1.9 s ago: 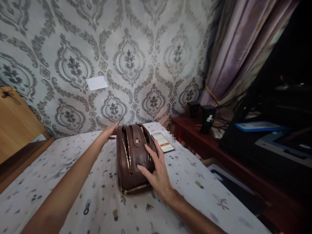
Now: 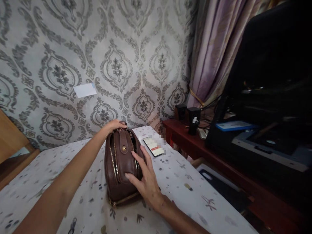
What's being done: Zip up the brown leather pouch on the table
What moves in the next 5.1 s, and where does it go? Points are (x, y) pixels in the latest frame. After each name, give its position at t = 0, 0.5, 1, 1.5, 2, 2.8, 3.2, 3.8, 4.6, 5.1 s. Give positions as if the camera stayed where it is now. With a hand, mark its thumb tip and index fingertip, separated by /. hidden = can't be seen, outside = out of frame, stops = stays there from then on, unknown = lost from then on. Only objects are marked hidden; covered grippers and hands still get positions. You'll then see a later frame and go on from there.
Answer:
right hand: (128, 172)/(131, 153) (126, 172)/(133, 147) (124, 165)/(126, 135) (124, 165)/(126, 131) (123, 165)/(125, 137) (123, 168)/(126, 147) (122, 167)/(126, 147) (123, 169)/(126, 148) (123, 171)/(125, 151) (124, 170)/(126, 151)

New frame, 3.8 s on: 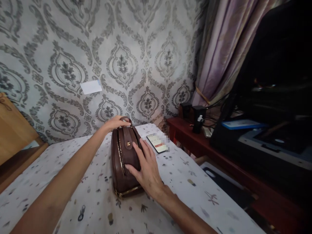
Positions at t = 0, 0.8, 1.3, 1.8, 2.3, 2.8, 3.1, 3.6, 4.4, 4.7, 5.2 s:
left hand: (130, 124)/(127, 124) (134, 122)/(130, 125) (129, 123)/(127, 124) (121, 126)/(119, 128) (119, 127)/(118, 129) (122, 133)/(119, 133) (122, 127)/(122, 126) (133, 127)/(127, 130) (125, 129)/(122, 130) (120, 131)/(118, 132) (117, 131)/(116, 134)
right hand: (129, 163)/(132, 143) (129, 165)/(131, 146) (130, 164)/(132, 146) (131, 165)/(124, 155) (132, 165)/(125, 155) (130, 166)/(127, 151) (129, 168)/(129, 151) (129, 170)/(131, 153) (129, 172)/(129, 155) (126, 174)/(122, 159) (126, 173)/(122, 160)

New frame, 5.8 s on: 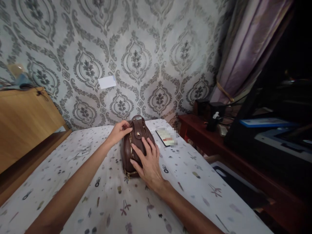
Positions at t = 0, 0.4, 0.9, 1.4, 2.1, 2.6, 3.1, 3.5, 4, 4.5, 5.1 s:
left hand: (131, 128)/(129, 129) (136, 126)/(139, 122) (145, 123)/(140, 127) (146, 128)/(140, 132) (144, 134)/(147, 132) (146, 137)/(148, 132) (144, 138)/(147, 133) (145, 137)/(147, 133) (143, 151)/(146, 132) (139, 137)/(138, 128) (128, 126)/(128, 130)
right hand: (134, 158)/(132, 145) (135, 158)/(137, 144) (138, 158)/(139, 144) (141, 157)/(145, 142) (152, 158)/(146, 146) (152, 152)/(152, 140) (152, 152)/(153, 137) (152, 152)/(152, 133) (147, 162)/(153, 141) (145, 159)/(150, 143) (139, 160)/(131, 150)

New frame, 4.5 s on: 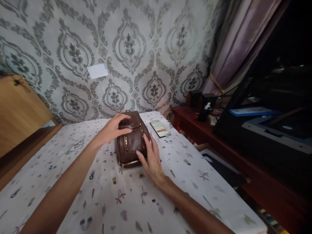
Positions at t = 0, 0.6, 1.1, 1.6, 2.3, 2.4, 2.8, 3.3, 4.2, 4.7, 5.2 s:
left hand: (132, 128)/(132, 119) (122, 118)/(122, 121) (121, 115)/(118, 122) (122, 117)/(119, 124) (123, 121)/(122, 124) (122, 120)/(122, 123) (123, 120)/(120, 125) (123, 121)/(118, 126) (140, 122)/(139, 124) (141, 119)/(136, 123) (142, 122)/(137, 127)
right hand: (139, 150)/(143, 134) (133, 151)/(125, 142) (132, 150)/(124, 140) (131, 150)/(124, 140) (129, 146)/(123, 136) (129, 146)/(123, 136) (129, 146)/(124, 137) (127, 146)/(123, 138) (143, 141)/(147, 129) (141, 141)/(148, 129) (139, 140)/(147, 128)

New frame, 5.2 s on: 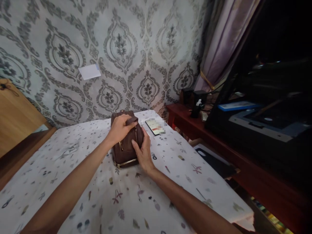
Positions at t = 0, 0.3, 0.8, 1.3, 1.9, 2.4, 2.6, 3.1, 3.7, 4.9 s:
brown leather pouch: (127, 138) (127, 139) (125, 138) (125, 138) (122, 138) (121, 139) (121, 139) (120, 139) (122, 142) (123, 140)
left hand: (136, 122)/(131, 127) (133, 129)/(131, 120) (129, 153)/(137, 147) (129, 152)/(136, 148) (129, 151)/(136, 148) (129, 151)/(136, 147) (129, 150)/(137, 146) (129, 151)/(137, 146) (118, 125)/(119, 127) (116, 128)/(123, 130)
right hand: (134, 140)/(142, 127) (135, 126)/(133, 124) (135, 116)/(136, 124) (133, 114)/(133, 120) (130, 115)/(131, 121) (129, 116)/(130, 121) (131, 117)/(132, 122) (128, 120)/(130, 125) (133, 133)/(136, 129) (121, 153)/(117, 145)

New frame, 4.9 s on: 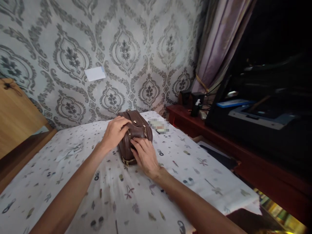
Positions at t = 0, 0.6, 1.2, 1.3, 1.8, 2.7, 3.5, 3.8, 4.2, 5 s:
left hand: (128, 124)/(134, 125) (130, 126)/(125, 131) (128, 127)/(129, 130) (128, 127)/(130, 131) (130, 128)/(128, 133) (128, 132)/(131, 134) (128, 141)/(135, 140) (129, 143)/(135, 140) (133, 141)/(138, 134) (143, 122)/(141, 122)
right hand: (133, 148)/(128, 141) (136, 149)/(129, 142) (136, 149)/(130, 143) (136, 149)/(130, 143) (136, 149)/(130, 141) (137, 148)/(132, 145) (138, 147)/(132, 144) (140, 146)/(136, 146) (149, 140)/(148, 139) (148, 137)/(154, 137)

